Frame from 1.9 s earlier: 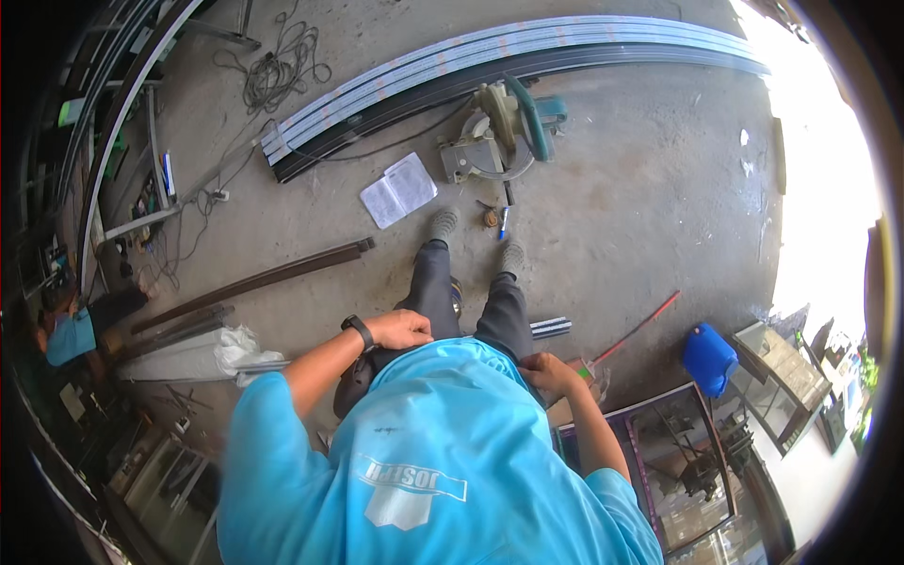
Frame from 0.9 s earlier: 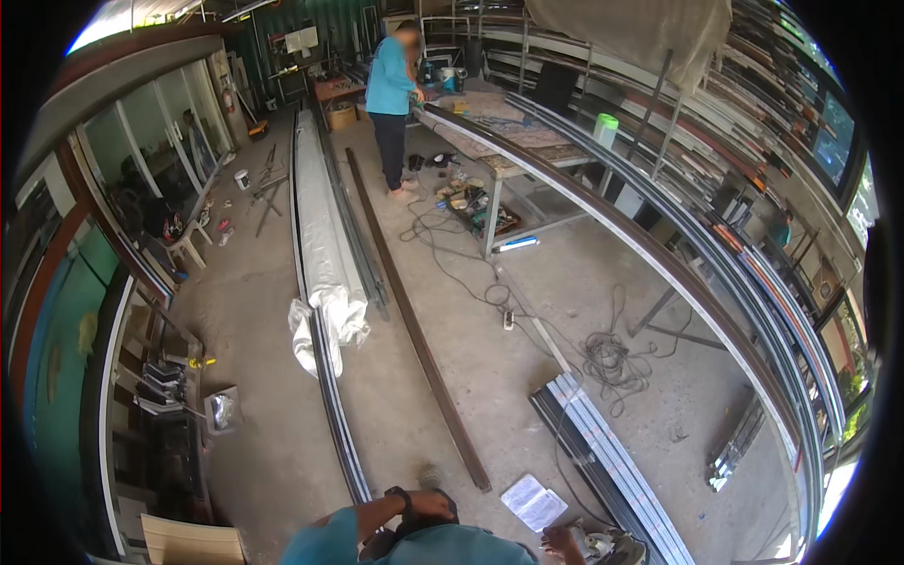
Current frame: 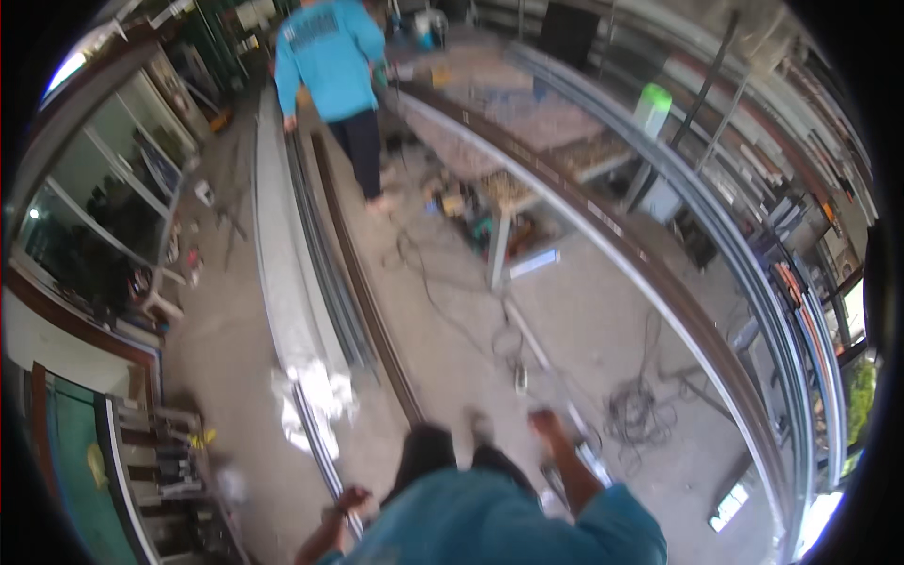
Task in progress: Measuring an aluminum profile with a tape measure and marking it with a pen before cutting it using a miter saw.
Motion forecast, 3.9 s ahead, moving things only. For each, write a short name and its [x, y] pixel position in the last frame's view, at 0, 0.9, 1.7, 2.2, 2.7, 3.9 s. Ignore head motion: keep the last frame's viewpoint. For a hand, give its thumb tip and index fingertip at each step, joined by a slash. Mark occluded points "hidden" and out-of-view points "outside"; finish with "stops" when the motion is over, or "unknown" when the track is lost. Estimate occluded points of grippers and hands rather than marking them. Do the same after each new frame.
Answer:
left hand: [374, 496]/[371, 500] [396, 214]/[392, 213] [416, 136]/[413, 126] [425, 142]/[423, 130] [425, 142]/[424, 130] [435, 139]/[430, 126]
right hand: [525, 422]/[528, 423] [459, 253]/[461, 257] [455, 224]/[455, 224] [459, 216]/[457, 201] [457, 218]/[455, 208] [489, 194]/[493, 192]

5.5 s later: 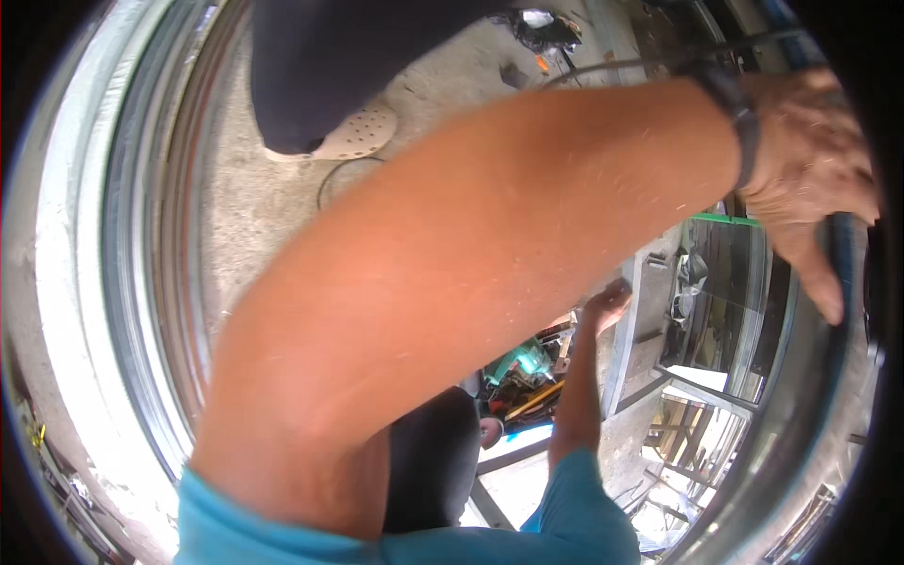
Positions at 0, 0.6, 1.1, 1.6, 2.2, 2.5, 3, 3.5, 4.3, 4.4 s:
right hand: [614, 284]/[617, 283] [444, 475]/[450, 450] outside unknown

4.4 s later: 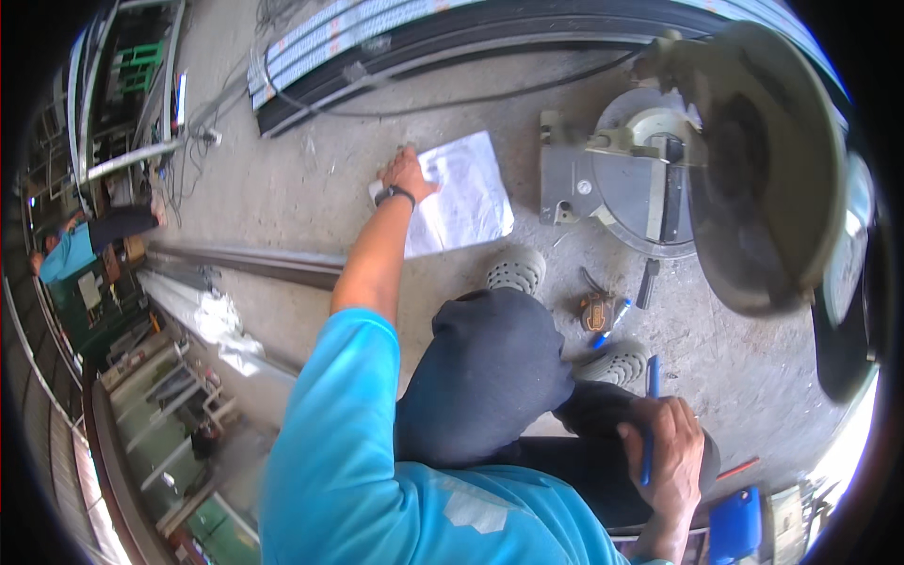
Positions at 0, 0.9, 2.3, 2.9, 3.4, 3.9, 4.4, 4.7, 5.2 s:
open spiral notebook: [445, 196] [229, 346] [508, 463] [513, 459] [511, 460] [501, 477] stops
blue ballpoint pen: [650, 420] outside [554, 526] [564, 531] [564, 521] [579, 564] [586, 535] [590, 522] [590, 525]
blue pen cap: hidden hidden [610, 449] [616, 434] [613, 436] [602, 467] stops
left hand: [438, 188]/[410, 148] [154, 299]/[172, 233] [558, 475]/[580, 433] [557, 466]/[592, 423] [557, 468]/[587, 428] [546, 489]/[577, 457] [553, 489]/[581, 467] [554, 483]/[580, 464] [554, 481]/[580, 462]
right hand: [629, 428]/[645, 410] outside [555, 502]/[565, 508] [578, 500]/[571, 514] [579, 491]/[571, 510] [602, 551]/[611, 550] [615, 511]/[601, 518] [616, 499]/[600, 509] [615, 499]/[600, 509]

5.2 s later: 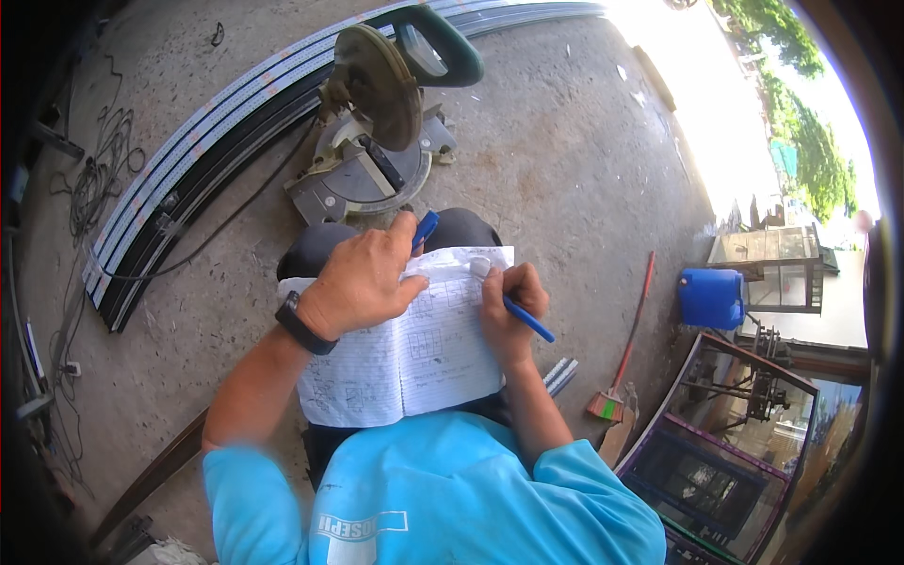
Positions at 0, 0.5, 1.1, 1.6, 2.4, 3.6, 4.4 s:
blue ballpoint pen: [516, 309] [493, 316] [483, 313] [483, 311] [481, 309] [487, 308] [523, 317]
right hand: [491, 269]/[501, 292] [458, 275]/[474, 292] [450, 272]/[465, 291] unknown

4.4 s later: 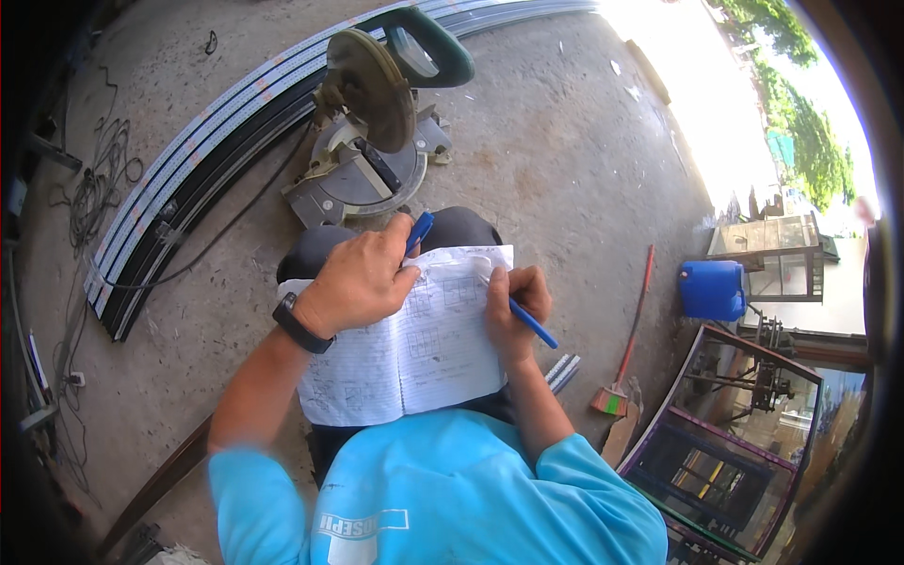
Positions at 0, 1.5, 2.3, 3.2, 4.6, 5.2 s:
open spiral notebook: [403, 338] [412, 332] [409, 334] [409, 341] [171, 304] [219, 343]
blue ballpoint pen: [521, 314] [509, 349] [501, 347] [542, 321] [607, 273] [604, 271]
blue pen cap: [420, 230] [431, 220] [427, 221] [452, 288] hidden hidden
left hand: [416, 270]/[404, 244] [427, 259]/[418, 234] [423, 261]/[411, 232] [452, 308]/[437, 283] [127, 281]/[130, 268] [170, 309]/[160, 307]
right hand: [498, 270]/[507, 291] [478, 305]/[493, 325] [469, 309]/[486, 329] [581, 300]/[524, 298] [617, 241]/[598, 213] [571, 254]/[590, 219]

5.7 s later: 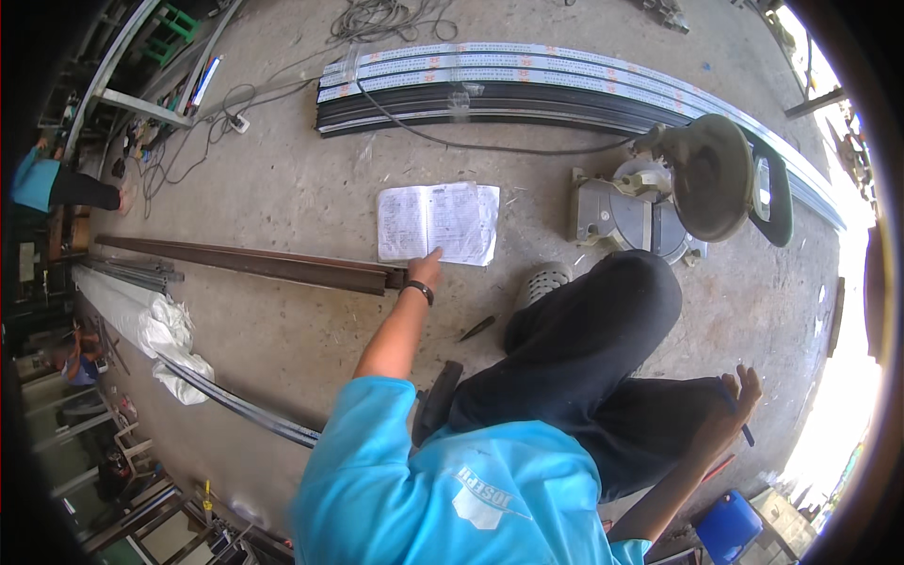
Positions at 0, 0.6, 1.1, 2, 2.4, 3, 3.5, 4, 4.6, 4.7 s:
open spiral notebook: [436, 223] [438, 213] [439, 208] [442, 201] [446, 189] [377, 261] [464, 224] stops
blue ballpoint pen: [736, 412] [734, 418] [744, 393] [740, 393] [747, 377] [719, 335] [734, 350] [573, 174] [467, 287] [455, 299]
left hand: [438, 247]/[433, 254] [433, 240]/[429, 258] [434, 235]/[440, 248] [441, 218]/[439, 218] [419, 220]/[407, 212] [366, 296]/[352, 288] [489, 265]/[484, 268] [561, 200]/[556, 188] [497, 287]/[493, 283] [522, 277]/[523, 268]
right hand: [738, 389]/[753, 371] [736, 394]/[749, 380] [734, 370]/[752, 356] [733, 367]/[748, 354] [743, 347]/[755, 331] [725, 303]/[717, 286] [746, 318]/[734, 299] [611, 178]/[606, 172] [593, 312]/[610, 307] [588, 315]/[605, 311]

